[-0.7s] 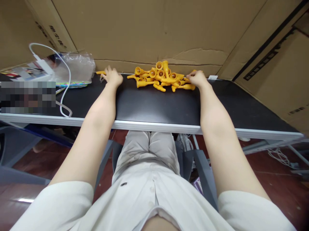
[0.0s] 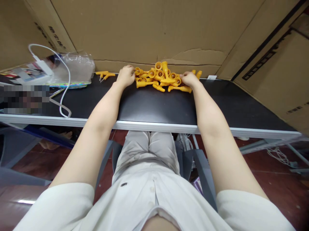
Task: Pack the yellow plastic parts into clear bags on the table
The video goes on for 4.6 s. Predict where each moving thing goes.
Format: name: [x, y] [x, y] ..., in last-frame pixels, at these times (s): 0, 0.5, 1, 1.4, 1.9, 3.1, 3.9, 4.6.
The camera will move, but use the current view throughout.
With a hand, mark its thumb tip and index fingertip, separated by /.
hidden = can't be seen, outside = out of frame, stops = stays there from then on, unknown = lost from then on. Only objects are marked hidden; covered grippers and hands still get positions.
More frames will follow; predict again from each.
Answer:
yellow T-handle corkscrew: [185, 68] [193, 51] [154, 61] [147, 62] [147, 65] [147, 66] [146, 68] [146, 69]
yellow corkscrew sleeve: [187, 74] [185, 64] [163, 66] [159, 67] [159, 69] stops
left hand: [137, 73]/[139, 69] [143, 71]/[145, 61] [154, 77]/[157, 61] [149, 72]/[151, 62] [149, 73]/[151, 63] [149, 73]/[150, 64] [146, 74]/[150, 64] [146, 74]/[148, 67]
right hand: [180, 76]/[179, 78] [181, 62]/[181, 57] [165, 69]/[160, 67] [160, 70]/[156, 67] [159, 71]/[156, 68] [161, 72]/[158, 69] [158, 72]/[156, 70] [159, 72]/[156, 67]

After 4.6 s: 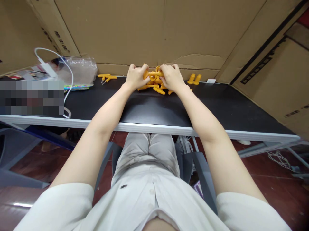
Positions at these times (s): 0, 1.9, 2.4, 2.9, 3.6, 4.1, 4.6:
yellow T-handle corkscrew: [147, 73] [132, 60] [131, 60] [127, 61] [110, 70] [108, 77] [107, 77]
yellow corkscrew sleeve: [159, 74] [192, 82] [190, 81] [186, 77] stops
yellow T-handle corkscrew: [171, 92] [171, 92] [171, 92] [171, 92] [171, 92] [171, 92] [167, 86]
yellow corkscrew sleeve: hidden [187, 93] [187, 93] [187, 93] [187, 93] [187, 93] [180, 88]
left hand: [146, 77]/[149, 71] [141, 65]/[139, 65] [141, 67]/[139, 64] [139, 68]/[134, 66] [122, 68]/[118, 76] [121, 76]/[109, 80] [128, 68]/[125, 70]
right hand: [160, 76]/[157, 71] [191, 87]/[189, 85] [189, 88]/[188, 88] [190, 87]/[185, 82] [188, 90]/[185, 85] [189, 86]/[186, 86] unknown

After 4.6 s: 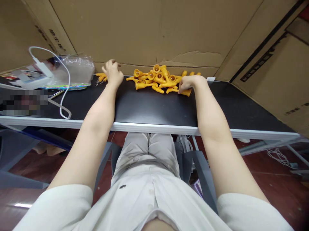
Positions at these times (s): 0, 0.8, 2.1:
yellow T-handle corkscrew: [167, 84] [157, 71] [146, 79]
yellow corkscrew sleeve: [180, 86] [165, 75] [167, 65]
left hand: [126, 67]/[122, 69] [156, 79]/[159, 70] [150, 76]/[149, 80]

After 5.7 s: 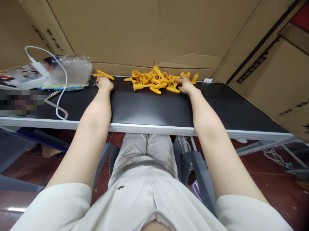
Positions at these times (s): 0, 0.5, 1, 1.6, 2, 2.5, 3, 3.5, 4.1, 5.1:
yellow T-handle corkscrew: [173, 89] [173, 89] [175, 84] [146, 72] [146, 74] [146, 75] stops
yellow corkscrew sleeve: hidden hidden [182, 80] [156, 73] [156, 74] [157, 77] [156, 76] [157, 74] [159, 76] [170, 70]
right hand: [176, 86]/[174, 80] [176, 88]/[173, 85] [180, 82]/[175, 80] [155, 74]/[150, 75] [155, 75]/[152, 72] [153, 79]/[154, 74] [156, 78]/[155, 77] [158, 76]/[156, 72] [158, 79]/[157, 73] [168, 71]/[169, 67]

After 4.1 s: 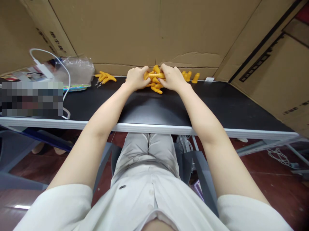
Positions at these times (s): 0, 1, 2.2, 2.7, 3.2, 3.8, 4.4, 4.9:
yellow T-handle corkscrew: [147, 76] [146, 77] [116, 57] [104, 67] [109, 75] [108, 75] [111, 76] [114, 78]
yellow corkscrew sleeve: [160, 76] [172, 69] [191, 79] stops
yellow T-handle corkscrew: hidden hidden [172, 77] [172, 77] [172, 77] [172, 77] [172, 77] [166, 63]
yellow corkscrew sleeve: hidden hidden hidden hidden hidden hidden [180, 79] [176, 69]
left hand: [147, 79]/[148, 73] [144, 80]/[145, 78] [126, 69]/[123, 62] [116, 71]/[113, 73] [119, 77]/[114, 80] [122, 82]/[113, 79] [119, 85]/[111, 78] [134, 66]/[121, 56]
right hand: [159, 79]/[158, 72] [169, 71]/[170, 66] [184, 87]/[183, 83] [185, 87]/[187, 83] [186, 81]/[186, 81] [173, 84]/[173, 82] [180, 83]/[182, 78] [174, 71]/[172, 66]

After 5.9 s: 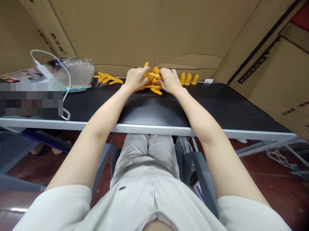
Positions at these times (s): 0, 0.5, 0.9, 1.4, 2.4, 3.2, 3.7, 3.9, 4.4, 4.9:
yellow T-handle corkscrew: [146, 71] [146, 71] [146, 71] [143, 73] [116, 68] [111, 69] [114, 78] stops
yellow corkscrew sleeve: [158, 76] [158, 76] [159, 75] [168, 73] [197, 81] [193, 80] stops
left hand: [144, 78]/[149, 70] [145, 79]/[149, 71] [145, 78]/[149, 71] [142, 78]/[144, 74] [124, 73]/[123, 69] [124, 74]/[119, 72] [125, 80]/[119, 87] [127, 82]/[120, 82] [137, 78]/[141, 68] [149, 80]/[154, 74]
right hand: [157, 79]/[155, 74] [158, 80]/[155, 74] [158, 78]/[156, 73] [165, 73]/[161, 72] [191, 89]/[192, 87] [189, 87]/[190, 85] [188, 88]/[191, 86] [184, 85]/[186, 81] [169, 85]/[162, 78] [164, 77]/[159, 77]

